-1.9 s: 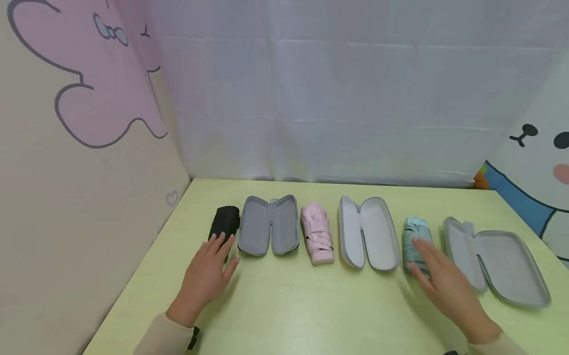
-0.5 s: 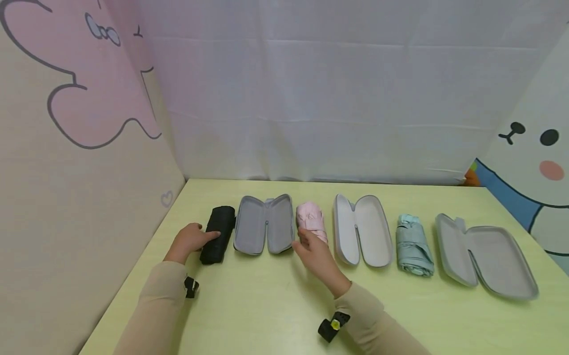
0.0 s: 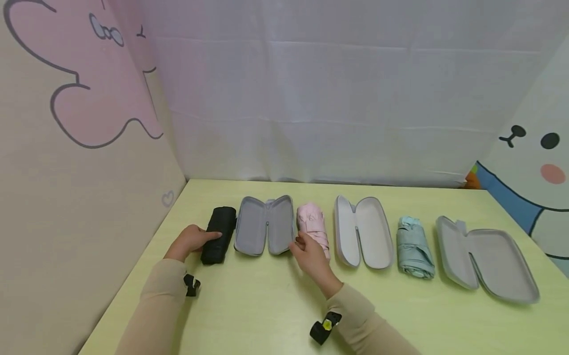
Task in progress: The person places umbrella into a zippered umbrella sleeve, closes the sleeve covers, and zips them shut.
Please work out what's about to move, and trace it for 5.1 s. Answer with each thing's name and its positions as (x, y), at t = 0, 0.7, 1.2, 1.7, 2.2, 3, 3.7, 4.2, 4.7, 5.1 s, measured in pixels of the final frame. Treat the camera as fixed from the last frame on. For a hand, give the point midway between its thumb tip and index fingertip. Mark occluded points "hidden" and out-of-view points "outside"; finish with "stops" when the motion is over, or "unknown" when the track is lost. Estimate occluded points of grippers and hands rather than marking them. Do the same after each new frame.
black folded umbrella: (219, 235) (221, 234) (219, 230) (222, 214) (238, 215) (251, 222) (250, 227) stops
left hand: (212, 239) (218, 239) (216, 231) (218, 214) (233, 214) (248, 222) (245, 228) (244, 228) (240, 223) (233, 218)
right hand: (294, 238) (292, 239) (291, 240) (292, 239) (292, 239) (290, 240) (288, 239) (287, 240) (284, 237) (276, 232)

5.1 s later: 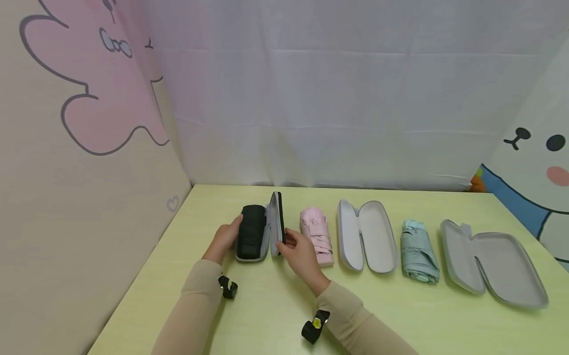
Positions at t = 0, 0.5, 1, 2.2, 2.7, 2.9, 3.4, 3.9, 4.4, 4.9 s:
left hand: (237, 222) (237, 223) (238, 221) (241, 225) (245, 229) (245, 230) (243, 229) (242, 230) (244, 230) (252, 227)
right hand: (279, 236) (269, 236) (258, 237) (244, 245) (243, 250) (243, 250) (262, 228) (270, 233) (274, 231) (276, 222)

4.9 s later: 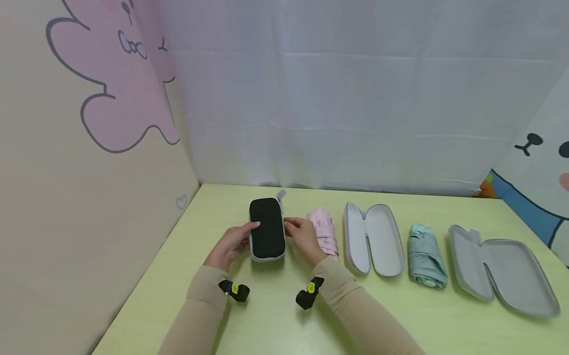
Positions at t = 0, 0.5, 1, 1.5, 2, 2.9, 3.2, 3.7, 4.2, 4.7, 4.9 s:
black zippered case with gray lining: (267, 229) (264, 234) (264, 232) (262, 232) (260, 229) (258, 225) (256, 223) (254, 222) stops
left hand: (259, 227) (259, 227) (258, 225) (256, 224) (253, 223) (248, 220) (246, 219) (244, 218) (240, 218) stops
right hand: (282, 222) (280, 225) (283, 222) (280, 226) (280, 227) (280, 231) stops

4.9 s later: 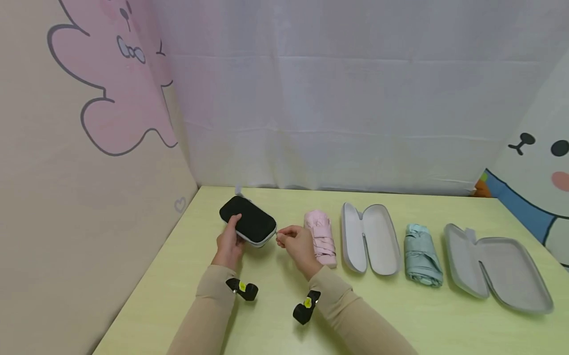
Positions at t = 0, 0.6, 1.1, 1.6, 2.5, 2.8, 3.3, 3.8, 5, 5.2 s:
black zippered case with gray lining: (248, 221) (250, 220) (249, 219) (249, 217) (250, 218) (251, 217) (251, 216) (254, 214) (260, 214) (259, 215)
right hand: (276, 235) (282, 232) (278, 234) (278, 234) (285, 228) (285, 228) (282, 229) (286, 227) stops

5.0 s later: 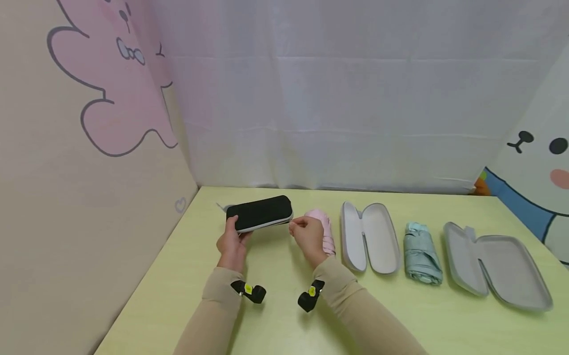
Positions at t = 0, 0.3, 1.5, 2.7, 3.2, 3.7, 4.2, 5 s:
black zippered case with gray lining: (260, 214) (259, 214) (265, 215) (267, 217) (267, 218) (269, 217) stops
left hand: (234, 218) (235, 220) (244, 220) (250, 219) (247, 220) (250, 219) stops
right hand: (290, 224) (289, 225) (295, 218) (296, 220) (300, 217) (290, 223) (288, 223) (276, 232)

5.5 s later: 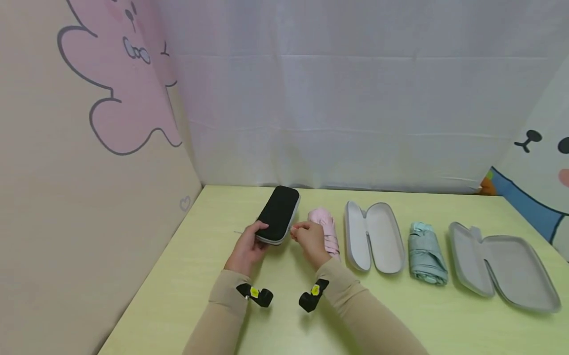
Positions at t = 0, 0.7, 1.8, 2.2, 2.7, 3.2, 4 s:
black zippered case with gray lining: (277, 215) (272, 220) (267, 217) (266, 219) (264, 222) (262, 219) (259, 218)

